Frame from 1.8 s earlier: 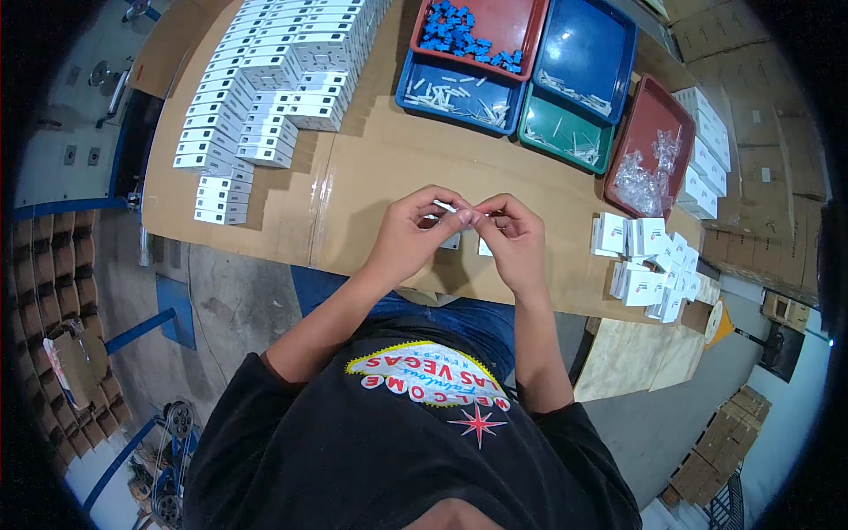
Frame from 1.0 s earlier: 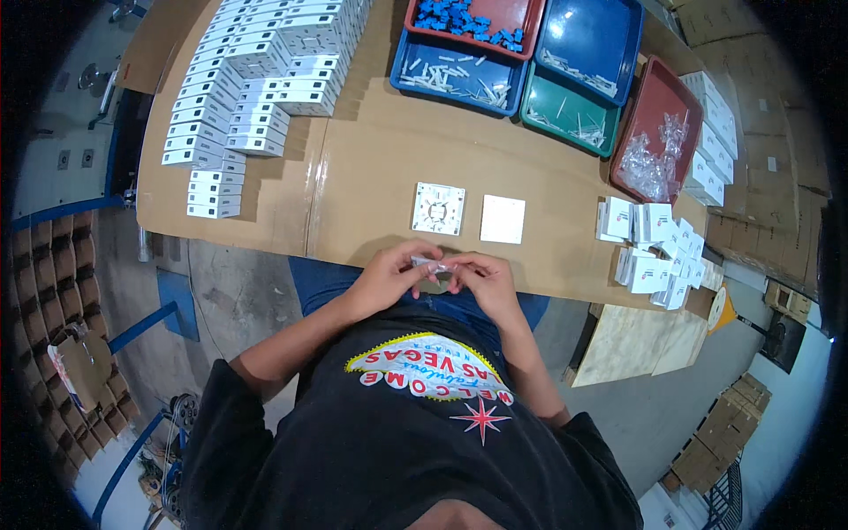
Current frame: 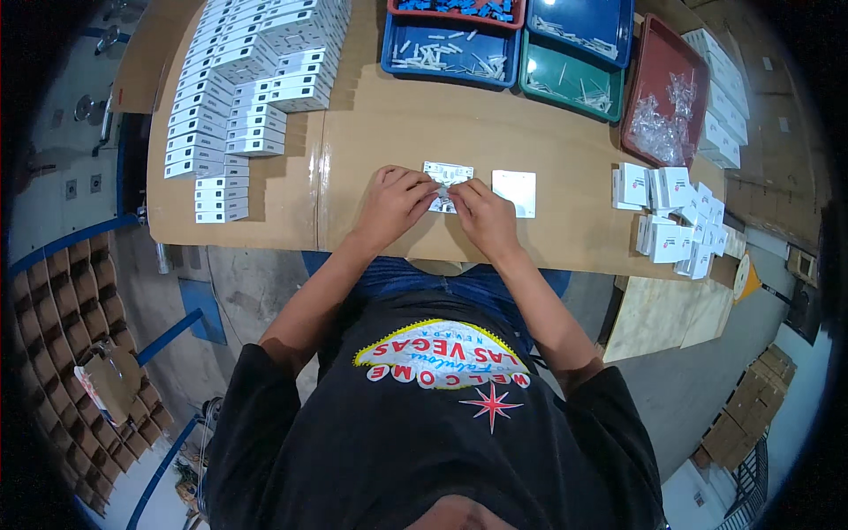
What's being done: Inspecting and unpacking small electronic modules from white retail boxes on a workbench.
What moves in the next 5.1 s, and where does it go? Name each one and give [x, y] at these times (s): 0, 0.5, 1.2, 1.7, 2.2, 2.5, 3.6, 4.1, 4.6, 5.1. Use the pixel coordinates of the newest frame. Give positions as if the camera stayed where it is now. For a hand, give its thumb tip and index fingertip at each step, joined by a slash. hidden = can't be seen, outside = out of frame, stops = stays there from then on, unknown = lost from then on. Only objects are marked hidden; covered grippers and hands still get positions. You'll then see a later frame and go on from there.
left hand: [433, 198]/[435, 186] [434, 195]/[435, 186] [431, 210]/[429, 198] [433, 225]/[434, 206] [434, 226]/[435, 204] [434, 226]/[437, 203] [431, 216]/[421, 162] [444, 210]/[426, 156] stops
right hand: [454, 199]/[453, 192] [461, 199]/[457, 192] [463, 206]/[460, 198] [465, 224]/[462, 204] [466, 220]/[463, 201] [467, 210]/[463, 196] [484, 176]/[487, 171] [489, 73]/[488, 67] [446, 10]/outside [495, 18]/[493, 5]

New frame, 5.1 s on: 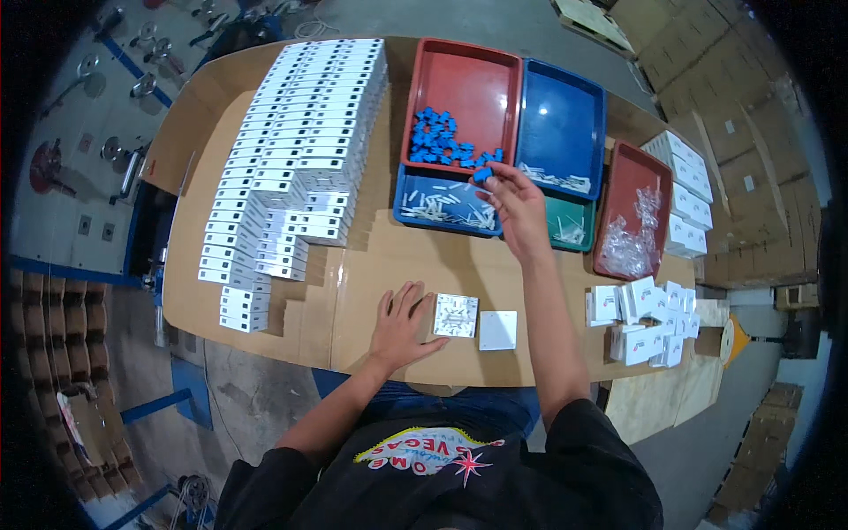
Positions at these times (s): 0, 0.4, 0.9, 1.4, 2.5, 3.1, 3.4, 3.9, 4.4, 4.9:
small blue connector: [482, 174] [498, 225] [472, 306] [459, 309] [444, 303] stops
right hand: [489, 178]/[488, 164] [507, 231]/[503, 211] [478, 310]/[471, 297] [467, 312]/[458, 296] [451, 313]/[448, 293] [451, 314]/[447, 293] [451, 312]/[447, 290] [447, 307]/[445, 295] [447, 307]/[445, 295] [460, 302]/[460, 286]

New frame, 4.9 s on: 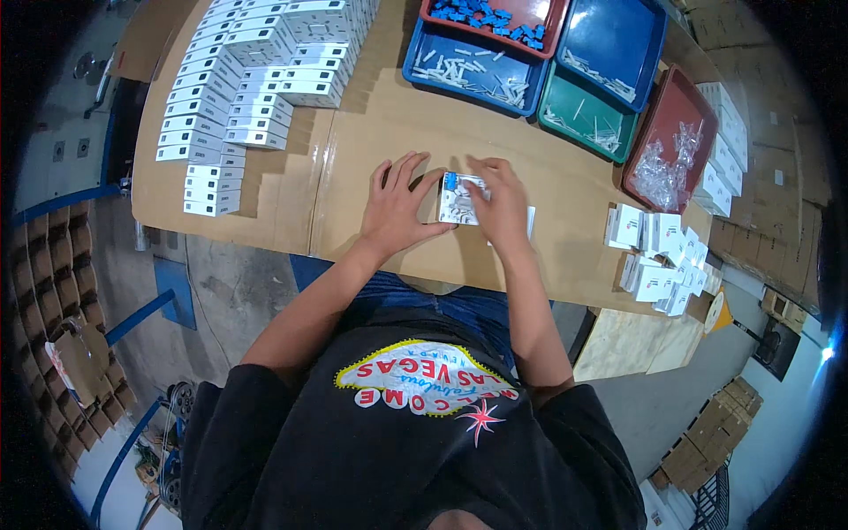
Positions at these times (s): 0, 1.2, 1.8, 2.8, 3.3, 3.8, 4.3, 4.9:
white square module base: [461, 199] [460, 205] [459, 205] [446, 207] [460, 207] [470, 228] [471, 233] [445, 226]
white square module lid with logo: [529, 223] [562, 246] [560, 247] [478, 220] [472, 220] [478, 243] [482, 250] [462, 237]
small blue connector: [449, 182] [443, 180] [441, 181] [449, 185] [457, 183] [456, 217] [459, 223] [414, 190]
left hand: [451, 225]/[444, 170] [457, 218]/[439, 164] [426, 179]/[456, 171] [434, 186]/[466, 179] [457, 203]/[468, 179] [464, 249]/[470, 205] [469, 255]/[474, 213] [439, 232]/[452, 212]
right hand: [471, 184]/[473, 166] [575, 222]/[538, 185] [575, 249]/[536, 179] [441, 240]/[480, 178] [444, 246]/[475, 182] [454, 278]/[526, 206] [457, 274]/[520, 209] [449, 268]/[466, 255]

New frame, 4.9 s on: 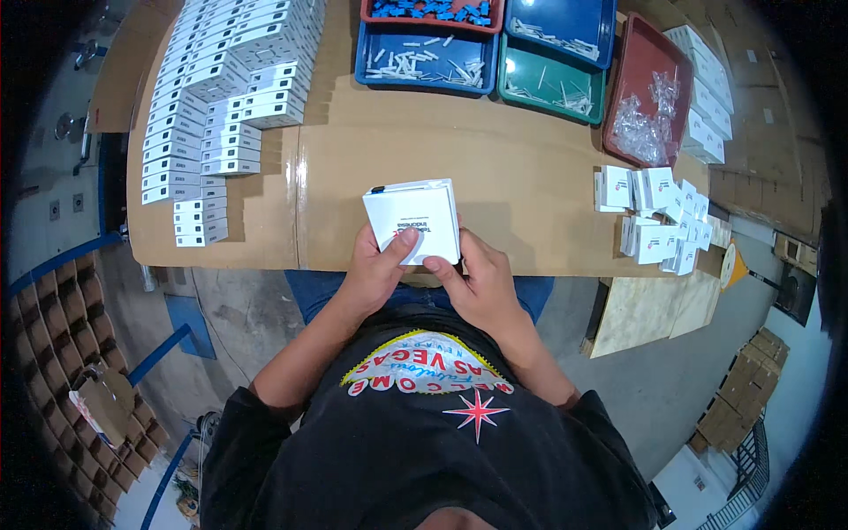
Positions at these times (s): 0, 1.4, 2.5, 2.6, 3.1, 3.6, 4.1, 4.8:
white square module base: [417, 219] [412, 226] [465, 211] [469, 218] [472, 222] [462, 232] [452, 248] [448, 246]
white square module lid with logo: [412, 225] [404, 232] [462, 228] [469, 233] [474, 238] [463, 248] [452, 265] [448, 262]
small blue connector: [378, 189] [372, 195] [449, 201] [461, 213] [470, 218] [437, 238] [420, 251] [414, 249]
left hand: [407, 226]/[423, 204] [400, 235]/[423, 209] [440, 254]/[443, 224] [446, 260]/[446, 225] [454, 267]/[453, 225] [442, 259]/[446, 228] [440, 268]/[438, 226] [434, 268]/[434, 229]
right hand: [423, 260]/[442, 244] [417, 259]/[444, 259] [497, 226]/[479, 206] [486, 234]/[479, 204] [497, 240]/[481, 208] [478, 243]/[471, 215] [462, 256]/[461, 229] [457, 272]/[459, 224]

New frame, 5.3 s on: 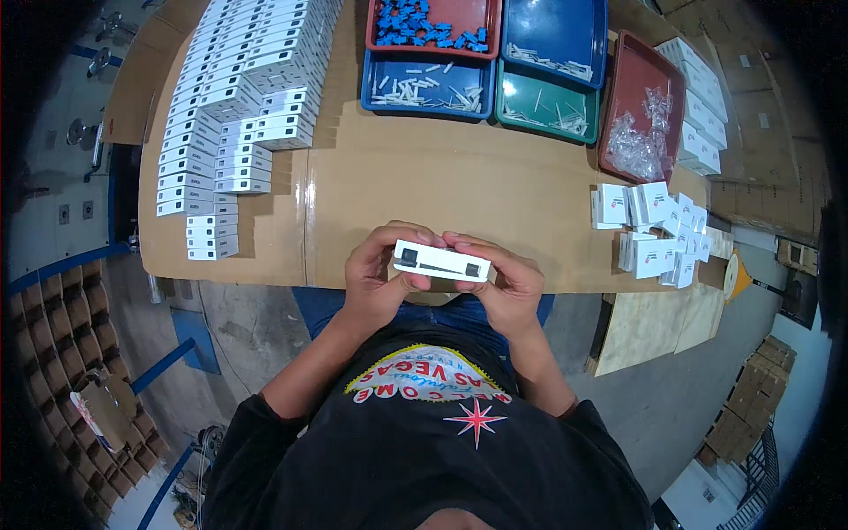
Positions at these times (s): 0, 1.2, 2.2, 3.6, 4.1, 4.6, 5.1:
white square module base: [443, 258] [446, 260] [414, 267] [444, 229] [448, 245] [454, 249] [438, 230]
white square module lid with logo: [440, 272] [444, 273] [407, 277] [447, 238] [453, 250] [461, 255] [433, 233]
small blue connector: [409, 254] [414, 259] [383, 250] [454, 198] stops
left hand: [432, 283]/[422, 237] [424, 273]/[429, 247] [342, 211]/[392, 254] [434, 259]/[429, 219] [444, 267]/[440, 225] [452, 274]/[451, 235] [405, 210]/[432, 209]
right hand: [451, 282]/[455, 245] [453, 283]/[454, 247] [405, 295]/[421, 261] [485, 237]/[476, 209] [431, 265]/[470, 201] [475, 247]/[480, 219] [427, 275]/[469, 183]

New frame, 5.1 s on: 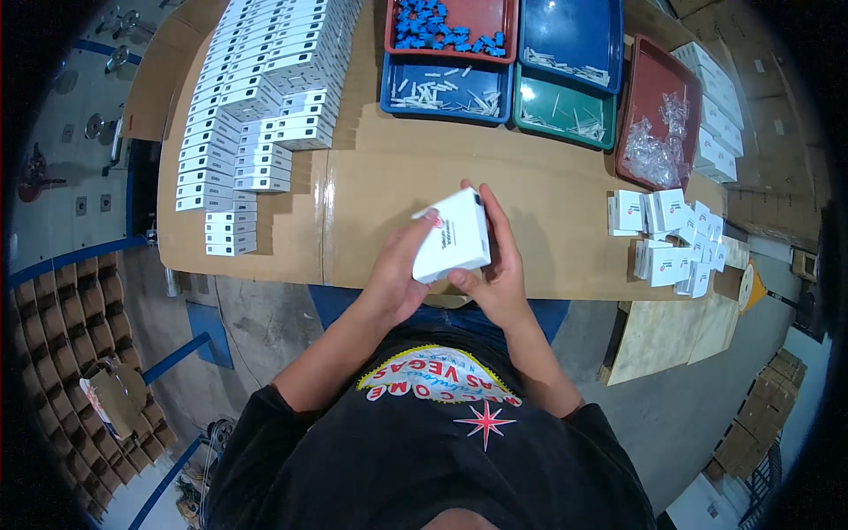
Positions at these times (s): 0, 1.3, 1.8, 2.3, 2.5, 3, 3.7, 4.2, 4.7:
white square module base: [454, 233] [449, 287] [442, 253] [441, 258] [433, 242] [426, 246] [431, 243] [436, 248] [454, 243]
white square module lid with logo: [449, 236] [445, 279] [443, 243] [442, 249] [441, 239] [437, 245] [433, 239] [439, 243] [458, 239]
small blue connector: [477, 200] [469, 270] [476, 256] [473, 265] [432, 218] hidden hidden hidden hidden
left hand: [422, 212]/[449, 212] [450, 243]/[478, 268] [452, 278]/[436, 233] [453, 273]/[426, 226] [399, 225]/[414, 191] [403, 202]/[449, 188] [403, 201]/[446, 198] [409, 199]/[456, 211] [436, 191]/[475, 213]
right hand: [442, 277]/[485, 187] [464, 289]/[470, 255] [450, 274]/[471, 241] [445, 283]/[450, 237] [413, 307]/[437, 206] [407, 315]/[437, 213] [410, 281]/[423, 199] [423, 285]/[446, 202] [450, 286]/[460, 215]

